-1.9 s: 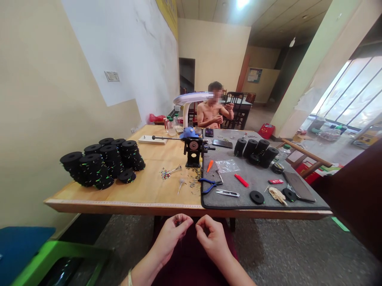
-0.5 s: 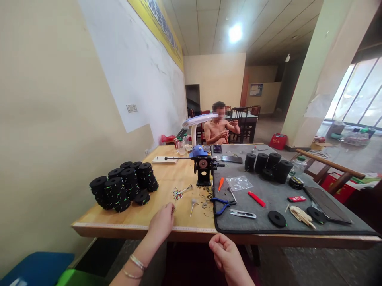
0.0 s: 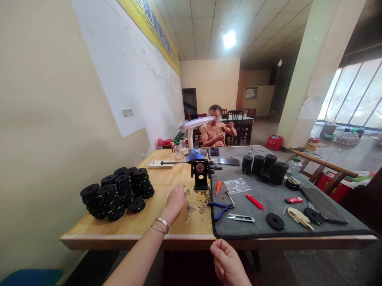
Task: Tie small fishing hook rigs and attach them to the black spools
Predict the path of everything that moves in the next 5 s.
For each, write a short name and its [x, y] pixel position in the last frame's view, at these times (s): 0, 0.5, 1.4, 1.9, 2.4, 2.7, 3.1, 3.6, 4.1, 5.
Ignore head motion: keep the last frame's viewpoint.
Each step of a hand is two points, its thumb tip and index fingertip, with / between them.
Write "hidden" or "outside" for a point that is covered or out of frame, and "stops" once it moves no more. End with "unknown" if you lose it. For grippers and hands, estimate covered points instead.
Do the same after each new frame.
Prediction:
grey tackle bundle with white stem: [187, 193] [190, 210] [199, 255] [202, 262] [200, 261] [197, 260] [195, 260] [196, 258] [198, 261] [197, 264]
right hand: [212, 243]/[214, 251] [215, 243]/[217, 252] [208, 245]/[212, 254] [204, 249]/[210, 257] [204, 252]/[210, 260] [204, 254]/[210, 263] [201, 262]/[207, 274] [201, 262]/[207, 273] [203, 258]/[208, 267] [208, 248]/[215, 260]

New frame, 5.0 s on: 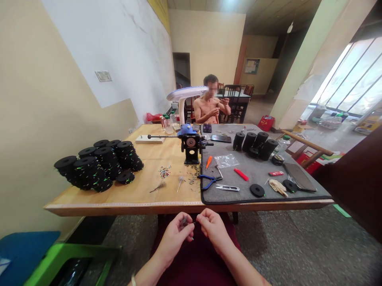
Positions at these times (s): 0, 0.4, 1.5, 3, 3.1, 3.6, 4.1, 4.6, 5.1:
grey tackle bundle with white stem: [186, 225] [184, 226] [168, 218] [169, 200] [169, 198] [165, 193] stops
left hand: [196, 223]/[192, 224] [194, 224]/[192, 228] [177, 210]/[178, 211] [177, 197]/[177, 201] [171, 192]/[173, 194] [188, 190]/[192, 190] [190, 190]/[192, 194] [188, 229]/[183, 229] [188, 229]/[183, 230]
right hand: [197, 213]/[202, 221] [194, 216]/[200, 224] [201, 223]/[203, 223] [192, 213]/[198, 217] [195, 211]/[200, 215] [200, 208]/[203, 213] [200, 211]/[204, 217] [192, 238]/[193, 242] [192, 239]/[193, 243]

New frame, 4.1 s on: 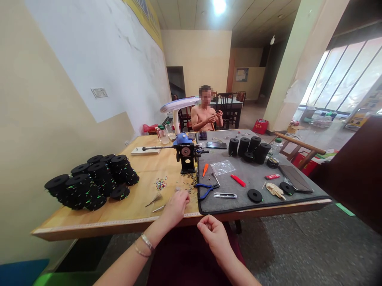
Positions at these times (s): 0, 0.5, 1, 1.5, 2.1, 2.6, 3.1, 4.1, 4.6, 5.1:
left hand: [187, 201]/[189, 205] [185, 243]/[180, 243] [186, 243]/[181, 244] [186, 244]/[181, 245] [185, 244]/[181, 246] [185, 244]/[181, 245] [185, 244]/[181, 246] [185, 244]/[181, 246] [185, 247]/[181, 247] [184, 248]/[184, 244]
right hand: [197, 222]/[202, 228] [190, 253]/[192, 257] [190, 254]/[192, 259] [190, 254]/[191, 259] [190, 253]/[191, 258] [190, 254]/[191, 259] [190, 254]/[190, 259] [190, 253]/[190, 259] [190, 250]/[190, 257] [189, 247]/[190, 252]

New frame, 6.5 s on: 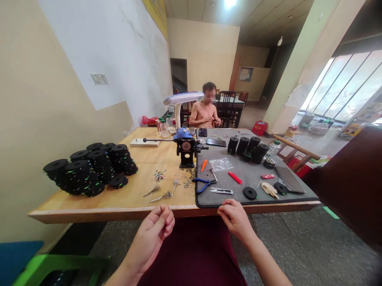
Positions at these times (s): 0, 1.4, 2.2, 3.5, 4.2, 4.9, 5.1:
grey tackle bundle with white stem: [163, 196] [167, 195] [179, 239] [178, 237] [177, 231] [178, 233] [179, 234]
left hand: [170, 210]/[167, 219] [164, 198]/[168, 191] [184, 233]/[179, 237] [184, 229]/[180, 231] [183, 227]/[179, 231] [185, 232]/[182, 235] [187, 232]/[184, 237]
right hand: [221, 211]/[219, 213] [186, 222]/[190, 229] [183, 226]/[188, 232] [185, 227]/[190, 232] [180, 233]/[188, 238] [182, 229]/[186, 234] [182, 228]/[186, 233]

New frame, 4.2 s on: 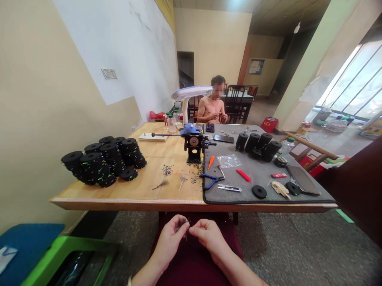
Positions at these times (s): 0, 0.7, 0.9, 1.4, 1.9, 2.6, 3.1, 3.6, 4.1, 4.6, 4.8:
grey tackle bundle with white stem: [185, 226] [188, 227] [188, 228] [189, 230] [187, 231] [181, 228] [177, 225] [181, 224] [180, 223] [175, 205] [175, 186]
left hand: [192, 222]/[188, 225] [193, 227]/[191, 229] [195, 227]/[192, 231] [198, 229]/[193, 233] [196, 232]/[193, 231] [190, 223]/[191, 223] [181, 218]/[183, 219] [192, 217]/[189, 223] [192, 216]/[190, 223] [183, 199]/[183, 201] [176, 188]/[177, 181]
right hand: [188, 228]/[196, 233] [190, 224]/[194, 229] [190, 223]/[194, 227] [196, 218]/[199, 224] [197, 216]/[201, 223] [190, 230]/[195, 233] [198, 224]/[201, 228] [195, 226]/[198, 230] [189, 219]/[192, 219] [195, 215]/[200, 220] [199, 214]/[202, 220]

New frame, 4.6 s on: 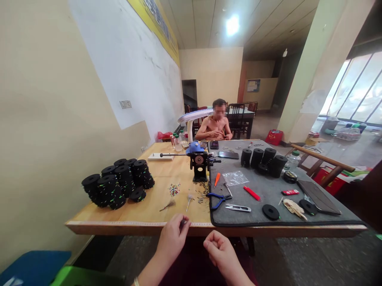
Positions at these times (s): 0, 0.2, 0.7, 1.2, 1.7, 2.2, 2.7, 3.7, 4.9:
grey tackle bundle with white stem: [183, 223] [182, 205] [175, 200] stops
brown tackle bundle with thin stem: [169, 205] [169, 205] [170, 200] [162, 202] [179, 220] [202, 247] [201, 255] [198, 247] [195, 242]
left hand: [189, 220]/[189, 223] [183, 209]/[183, 201] [166, 204]/[170, 199] [164, 200]/[165, 202] [182, 227]/[174, 228] [208, 253]/[202, 256] [209, 254]/[199, 259] [203, 246]/[201, 251] [198, 243]/[197, 247]
right hand: [202, 239]/[208, 246] [206, 238]/[210, 246] [205, 241]/[207, 247] [204, 240]/[209, 248] [206, 240]/[210, 248] [203, 243]/[208, 252] [201, 250]/[206, 256] [202, 245]/[206, 253] [201, 248]/[207, 257]

